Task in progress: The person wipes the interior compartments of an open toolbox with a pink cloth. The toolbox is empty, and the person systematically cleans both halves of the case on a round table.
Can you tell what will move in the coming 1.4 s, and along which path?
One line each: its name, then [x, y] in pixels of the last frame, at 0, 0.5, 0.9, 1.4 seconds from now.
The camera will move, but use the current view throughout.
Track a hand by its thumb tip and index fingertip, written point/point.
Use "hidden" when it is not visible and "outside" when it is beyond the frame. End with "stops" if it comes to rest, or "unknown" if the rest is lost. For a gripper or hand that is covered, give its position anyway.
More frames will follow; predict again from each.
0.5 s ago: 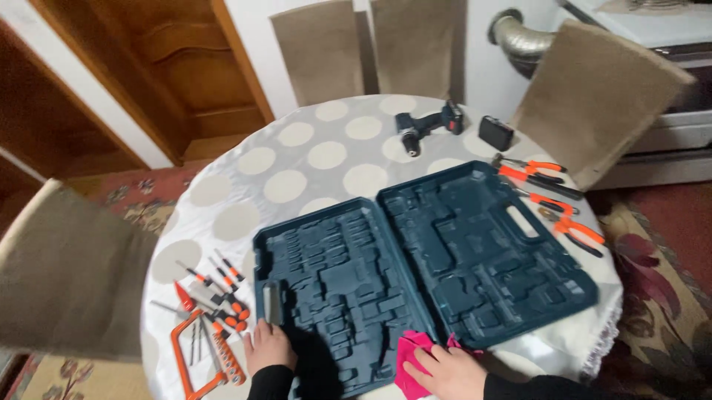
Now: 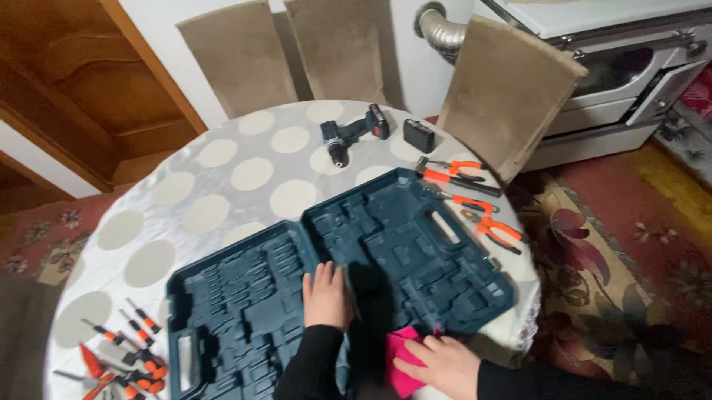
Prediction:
pink cloth: [405, 361] [485, 241] [482, 175] [441, 142]
left hand: [345, 292]/[340, 267] [456, 223]/[449, 222] [462, 163]/[466, 162] [416, 192]/[416, 185]
right hand: [419, 371]/[398, 360] [494, 252]/[478, 220] [482, 175]/[472, 149] [438, 136]/[440, 121]

